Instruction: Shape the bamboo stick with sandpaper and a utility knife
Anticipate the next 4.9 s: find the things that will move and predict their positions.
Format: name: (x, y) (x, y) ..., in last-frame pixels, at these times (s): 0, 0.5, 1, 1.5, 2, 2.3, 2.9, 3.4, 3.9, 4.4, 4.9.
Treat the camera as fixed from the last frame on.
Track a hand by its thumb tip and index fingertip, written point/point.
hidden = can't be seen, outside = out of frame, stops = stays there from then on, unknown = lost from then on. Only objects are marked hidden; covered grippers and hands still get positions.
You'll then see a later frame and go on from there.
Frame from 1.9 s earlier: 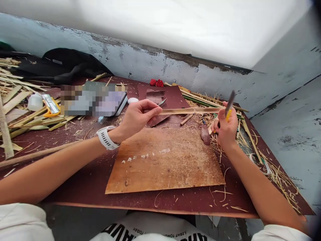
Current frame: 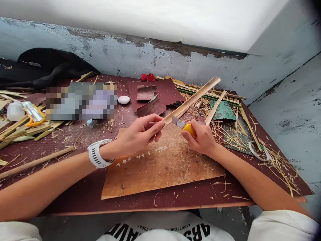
flat bamboo stick: (184, 108) (188, 107) (191, 107) (181, 104) (173, 109) (180, 112) (180, 119) (173, 107) (181, 107) (186, 111) (187, 113)
yellow utility knife: (188, 129) (185, 132) (186, 132) (186, 125) (198, 115) (187, 126) (226, 100) (225, 100) (192, 127) (189, 131) (184, 132)
left hand: (166, 123)/(163, 131) (165, 123)/(162, 132) (162, 125)/(160, 132) (163, 119)/(160, 128) (163, 120)/(164, 128) (165, 124)/(167, 132) (167, 127)/(169, 134) (161, 119)/(160, 127) (168, 130)/(169, 123) (168, 133)/(175, 120) (162, 131)/(167, 126)
right hand: (181, 132)/(187, 132) (179, 137)/(189, 138) (179, 136)/(188, 138) (179, 128)/(190, 130) (190, 117)/(199, 121) (180, 130)/(190, 131) (216, 98)/(219, 107) (215, 101)/(219, 103) (185, 129)/(188, 124) (183, 134)/(188, 133) (177, 137)/(187, 139)

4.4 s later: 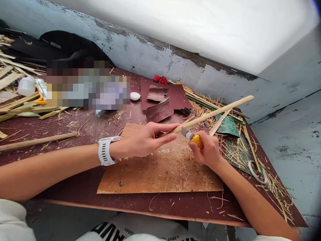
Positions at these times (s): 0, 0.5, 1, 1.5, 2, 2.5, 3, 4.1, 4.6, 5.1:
flat bamboo stick: (198, 120) (198, 121) (187, 121) (187, 121) (185, 119) (191, 123) (182, 117) (176, 121) (169, 114) (172, 107)
yellow utility knife: (196, 139) (190, 140) (193, 136) (202, 129) (206, 126) (240, 117) (217, 123) (225, 120) (200, 135) (205, 130)
left hand: (178, 137)/(184, 126) (171, 134)/(175, 130) (166, 135)/(171, 132) (165, 133)/(170, 131) (166, 130)/(167, 130) (166, 132)/(167, 132) (165, 127)/(166, 125) (167, 123)/(165, 122) (170, 114)/(171, 108) (170, 113)/(173, 119)
right hand: (190, 142)/(194, 141) (183, 143)/(192, 147) (188, 136)/(197, 142) (194, 131)/(203, 138) (201, 124)/(208, 133) (233, 110)/(233, 123) (212, 120)/(217, 130) (210, 119)/(211, 120) (187, 144)/(188, 143) (195, 131)/(193, 136)

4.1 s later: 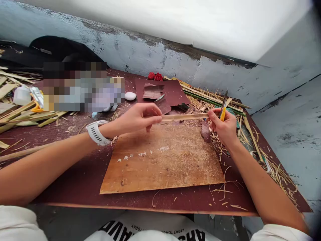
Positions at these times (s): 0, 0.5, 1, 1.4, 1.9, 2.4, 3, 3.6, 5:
flat bamboo stick: (173, 118) (164, 111) (166, 103) (178, 117) (180, 119) (185, 104) (158, 107) (180, 122) (187, 110)
yellow utility knife: (223, 112) (198, 130) (202, 125) (224, 119) (229, 118) (233, 117) (194, 137) (213, 119) (234, 117)
left hand: (164, 120)/(161, 120) (164, 111)/(165, 105) (164, 110)/(168, 116) (165, 122)/(166, 128) (165, 123)/(159, 131) (154, 97)/(149, 103) (170, 120)/(171, 120) (173, 128)/(171, 134) (157, 110)/(156, 106)
right hand: (207, 112)/(209, 113) (185, 140)/(186, 138) (192, 126)/(191, 131) (215, 110)/(210, 110) (217, 108)/(217, 112) (222, 106)/(221, 109) (180, 146)/(181, 141) (198, 119)/(199, 110) (226, 107)/(226, 109)

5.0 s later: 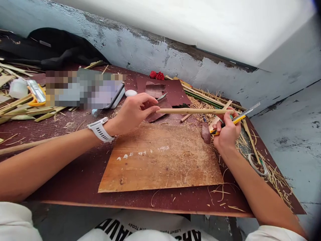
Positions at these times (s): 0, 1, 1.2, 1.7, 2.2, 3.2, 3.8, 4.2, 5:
flat bamboo stick: (190, 110) (186, 114) (183, 106) (189, 114) (188, 112) (195, 117) (189, 113) (186, 116) (187, 119)
yellow utility knife: (236, 120) (225, 116) (211, 122) (193, 133) (193, 133) (190, 135) (232, 113) (195, 129) (201, 125)
left hand: (159, 109)/(159, 105) (168, 125)/(170, 119) (169, 119)/(169, 122) (173, 129)/(171, 126) (173, 128)/(172, 126) (172, 133)/(167, 138) (164, 127)/(165, 131) (167, 129)/(166, 131) (171, 133)/(171, 137)
right hand: (228, 109)/(227, 111) (219, 114)/(215, 118) (205, 123)/(205, 124) (186, 138)/(190, 129) (187, 137)/(190, 132) (186, 139)/(191, 140) (223, 108)/(224, 120) (189, 129)/(199, 136) (193, 123)/(203, 132)

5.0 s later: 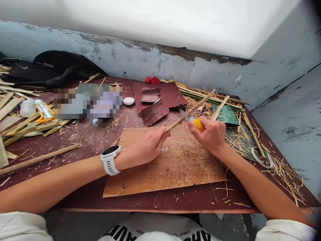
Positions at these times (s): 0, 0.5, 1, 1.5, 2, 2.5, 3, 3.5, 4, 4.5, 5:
flat bamboo stick: (182, 118) (181, 118) (178, 116) (181, 119) (177, 115) (183, 116) (180, 118) (172, 115) (183, 110) (183, 113) (179, 117)
yellow utility knife: (197, 123) (202, 119) (204, 113) (231, 104) (206, 118) (190, 127) (219, 108) (216, 113) (195, 125) (193, 125) (205, 115)
left hand: (167, 134)/(168, 138) (166, 134)/(167, 138) (164, 132)/(164, 137) (160, 132)/(160, 134) (163, 128)/(161, 125) (169, 132)/(171, 128) (166, 130)/(168, 131) (165, 127)/(164, 123) (166, 125)/(167, 128) (172, 123)/(173, 129) (172, 126)/(173, 133)
right hand: (188, 123)/(200, 130) (193, 116)/(202, 125) (196, 113)/(205, 121) (218, 101)/(224, 116) (199, 116)/(209, 126) (182, 129)/(195, 134) (214, 104)/(220, 117) (208, 110)/(217, 122) (186, 126)/(199, 133) (183, 126)/(196, 133) (195, 114)/(204, 125)

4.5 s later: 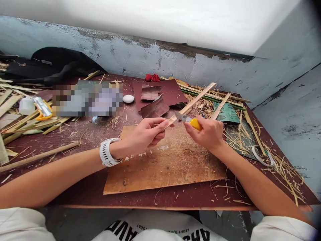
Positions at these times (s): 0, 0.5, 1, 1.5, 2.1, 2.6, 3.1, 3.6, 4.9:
flat bamboo stick: (184, 111) (180, 115) (186, 120) (180, 117) (178, 117) (185, 123) (184, 109) (180, 111) (179, 112)
yellow utility knife: (194, 123) (205, 113) (227, 102) (213, 111) (210, 107) (233, 101) (232, 103) (229, 106) (189, 124)
left hand: (172, 121)/(173, 127) (172, 124)/(173, 131) (173, 128)/(174, 136) (171, 126)/(172, 133) (171, 124)/(170, 130) (173, 129)/(175, 136) (160, 119)/(163, 119) (161, 119)/(165, 117) (167, 123)/(171, 122)
right hand: (183, 124)/(196, 130) (195, 112)/(204, 123) (219, 98)/(225, 111) (206, 107)/(215, 119) (203, 104)/(210, 112) (222, 98)/(225, 111) (230, 97)/(216, 105) (216, 103)/(213, 105) (182, 126)/(190, 129)

